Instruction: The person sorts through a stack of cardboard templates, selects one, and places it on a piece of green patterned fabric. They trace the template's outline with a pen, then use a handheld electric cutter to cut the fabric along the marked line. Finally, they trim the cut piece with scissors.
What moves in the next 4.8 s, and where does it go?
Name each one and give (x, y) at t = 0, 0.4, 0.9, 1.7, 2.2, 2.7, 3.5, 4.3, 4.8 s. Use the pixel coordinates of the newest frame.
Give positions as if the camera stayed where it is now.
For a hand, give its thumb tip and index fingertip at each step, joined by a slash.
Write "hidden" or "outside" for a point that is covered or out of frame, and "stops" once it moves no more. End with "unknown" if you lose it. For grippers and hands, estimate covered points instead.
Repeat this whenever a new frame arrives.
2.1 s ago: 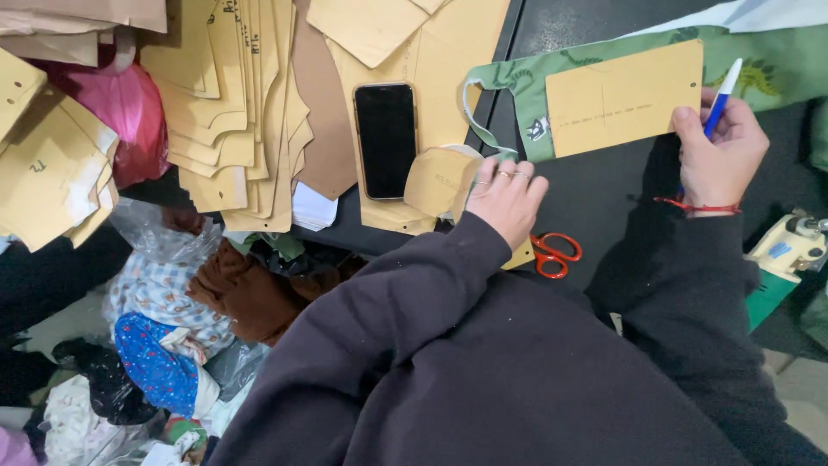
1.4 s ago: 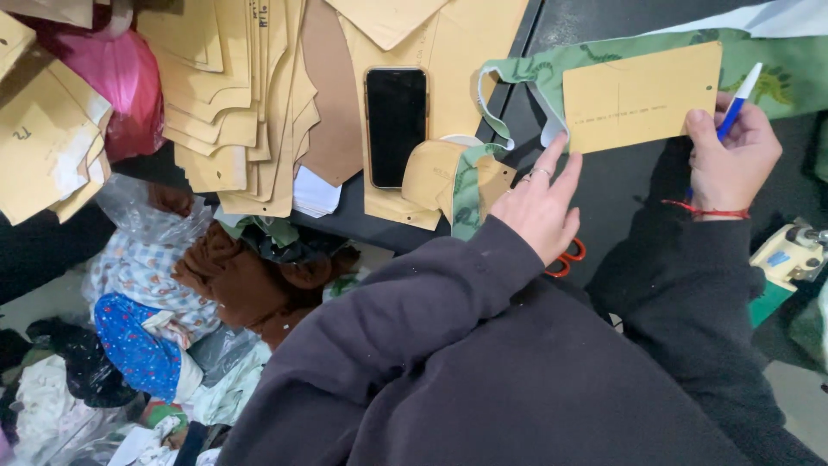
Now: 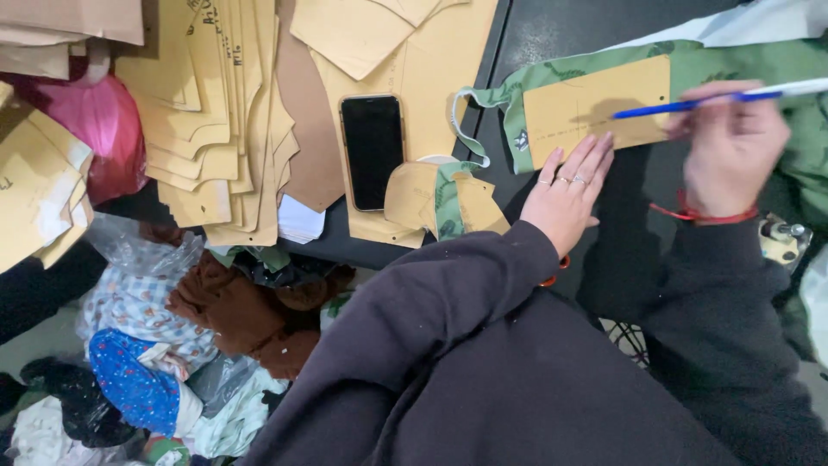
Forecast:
rectangular cardboard template: (596, 111) (599, 102) (589, 107) (584, 105) (582, 115) (592, 119) (590, 117) (589, 97) (338, 45)
blue and white pen: (718, 100) (576, 104) (600, 51) (766, 49) (718, 95) (716, 105) (761, 153) (695, 252) (658, 201)
green electric rotary cutter: (781, 246) (781, 246) (781, 246) (781, 246) (781, 246) (781, 246) (781, 246) (781, 246) (749, 287)
left hand: (593, 218)/(608, 146) (591, 213)/(597, 158) (592, 201)/(604, 155) (598, 216)/(616, 141) (595, 197)/(623, 150) (620, 169)/(655, 140) (640, 164)/(684, 108) (651, 127)/(684, 79) (363, 94)/(321, 53)
right hand: (720, 99)/(692, 103) (560, 124)/(556, 118) (579, 61)/(579, 56) (737, 44)/(743, 41) (668, 115)/(690, 108) (682, 121)/(697, 115) (748, 126)/(764, 111) (677, 248)/(684, 259) (699, 295)/(760, 299)

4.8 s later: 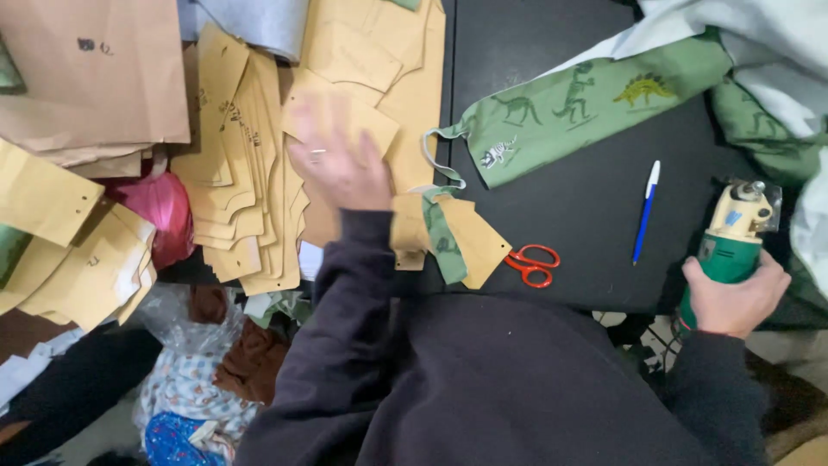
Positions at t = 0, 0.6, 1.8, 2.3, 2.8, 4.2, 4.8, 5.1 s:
rectangular cardboard template: (343, 119) (314, 139) stops
green electric rotary cutter: (728, 252) (506, 261) (489, 209) (477, 180) (454, 155) (577, 249) (589, 237) (624, 207)
large green dinosaur-print fabric: (692, 71) (632, 83) (625, 85) (624, 83) (616, 82) (495, 112) (640, 88) (650, 103)
narrow green fabric scrap: hidden hidden hidden hidden (446, 140) (235, 312) hidden hidden
left hand: (364, 141)/(331, 113) (463, 187)/(466, 178) (472, 227)/(474, 187) (469, 224)/(471, 187) (474, 213)/(473, 183) (249, 346)/(222, 349) (529, 192)/(534, 153) (559, 198)/(572, 150)
right hand: (696, 276)/(752, 268) (520, 279)/(534, 254) (511, 226)/(523, 205) (499, 198)/(512, 178) (476, 173)/(485, 152) (587, 214)/(591, 205) (600, 255)/(606, 237) (627, 235)/(638, 214)

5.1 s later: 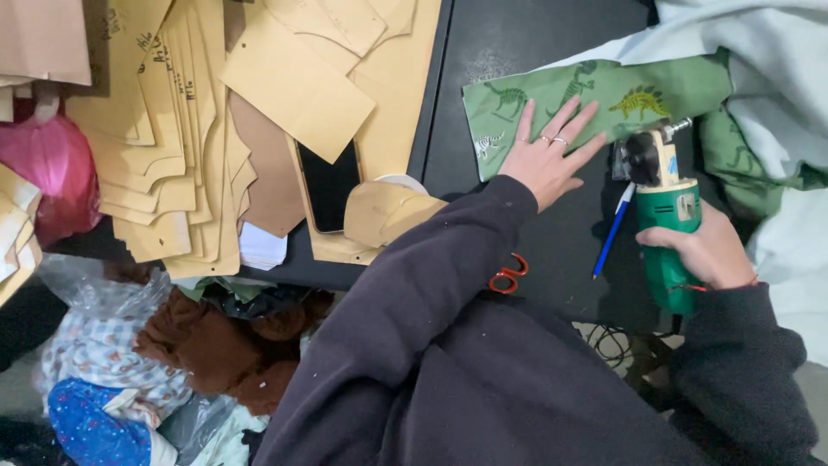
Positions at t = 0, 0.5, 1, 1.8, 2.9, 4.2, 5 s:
green electric rotary cutter: (666, 216) (669, 197) (669, 162) (667, 95) (652, 266) (553, 266) (540, 224)
large green dinosaur-print fabric: (692, 88) (687, 80) (710, 74) (736, 77) stops
small green dinosaur-print fabric piece: hidden hidden hidden (543, 109) (543, 114) (523, 129) (521, 120)
left hand: (574, 185)/(602, 133) (576, 187)/(608, 135) (575, 188)/(609, 135) (580, 183)/(607, 133) (535, 159)/(521, 136) (482, 234)/(497, 215) (484, 232)/(495, 215)
right hand: (643, 236)/(655, 213) (646, 220)/(658, 194) (646, 193)/(658, 167) (643, 123)/(653, 100) (615, 277)/(631, 254) (541, 286)/(556, 243) (529, 245)/(547, 213)

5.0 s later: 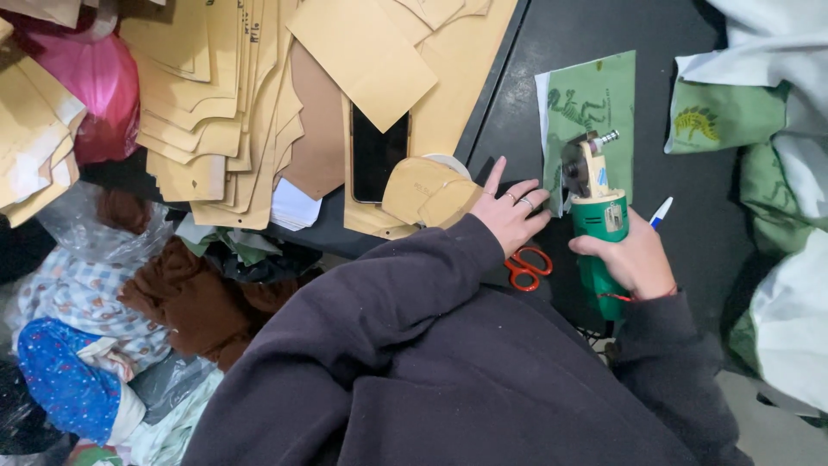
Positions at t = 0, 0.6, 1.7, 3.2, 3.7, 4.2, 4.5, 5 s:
green electric rotary cutter: (599, 223) (596, 187) (593, 101) hidden (686, 288) stops
red-handled scissors: (524, 267) (524, 267) (524, 267) (527, 260) (538, 284) (606, 312) (606, 294) (587, 331)
small green dinosaur-print fabric piece: (589, 123) (585, 103) (582, 126) (564, 160) (564, 160) (610, 139) (594, 127) (571, 149)
left hand: (530, 227)/(544, 212) (539, 229)/(543, 217) (542, 226)/(546, 217) (163, 290)/(138, 280) (489, 156)/(479, 123) (590, 149)/(576, 131) (567, 132)/(558, 120) (543, 165)/(550, 113)
right hand: (577, 244)/(597, 218) (574, 210)/(590, 184) (574, 130)/(593, 111) (525, 277)/(532, 249) (550, 318)/(548, 285) (594, 345)/(597, 332) (591, 322)/(594, 314) (614, 367)/(561, 342)

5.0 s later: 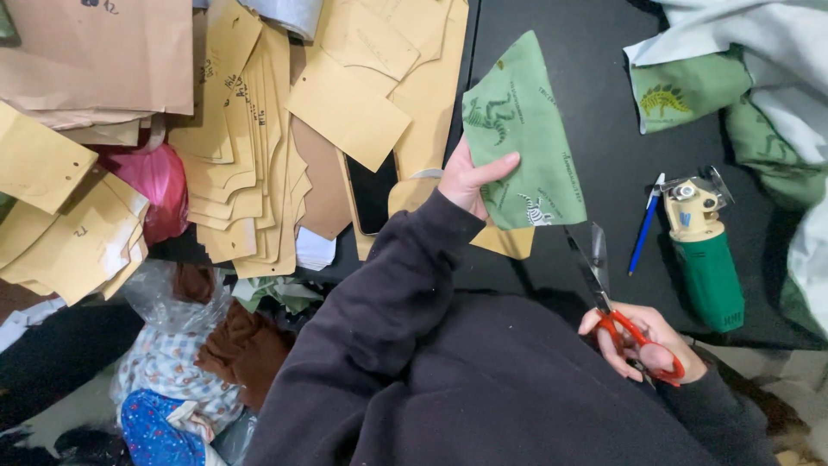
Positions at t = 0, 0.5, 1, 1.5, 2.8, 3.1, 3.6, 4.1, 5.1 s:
red-handled scissors: (609, 311) (608, 298) (599, 287) (604, 280) (597, 261) (593, 258) (596, 240) (609, 233) (597, 171)
small green dinosaur-print fabric piece: (524, 136) (536, 152) (529, 152) (535, 170) (542, 182) (547, 186) (558, 201) (545, 223) outside
left hand: (513, 158)/(510, 113) (527, 182)/(525, 129) (524, 194)/(527, 147) (536, 215)/(548, 167) (545, 237)/(561, 189) (542, 241)/(554, 198) (538, 253)/(554, 220) (522, 252)/(537, 214) (463, 33)/(469, 16)
right hand: (632, 334)/(584, 326) (649, 335)/(570, 304) (594, 317)/(575, 299) (636, 314)/(567, 286) (625, 297)/(572, 274) (627, 294)/(563, 266) (609, 268)/(573, 261) (627, 258)/(597, 245) (598, 210)/(606, 181)

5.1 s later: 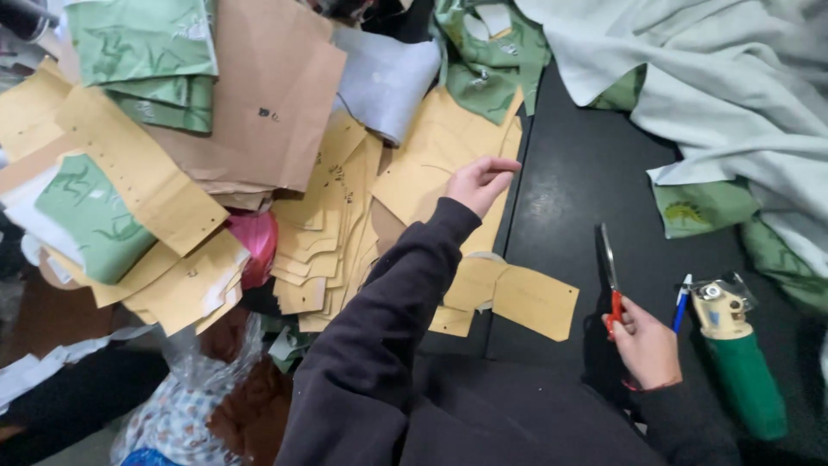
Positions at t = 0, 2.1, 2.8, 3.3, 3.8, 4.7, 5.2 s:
red-handled scissors: (613, 287) (639, 285) stops
irregular green and white fabric remnant: (489, 54) (569, 74) (815, 74) (766, 48) (650, 202) (586, 284) (819, 103)
left hand: (506, 176)/(510, 165) (558, 119)/(567, 85) (757, 53)/(775, 33) (783, 93)/(801, 64) (555, 236)/(587, 199) (550, 318)/(551, 321) (794, 88)/(791, 81)
right hand: (616, 324)/(621, 299) (749, 182)/(783, 143) outside (714, 149)/(767, 73) outside (787, 369)/(786, 362) unknown

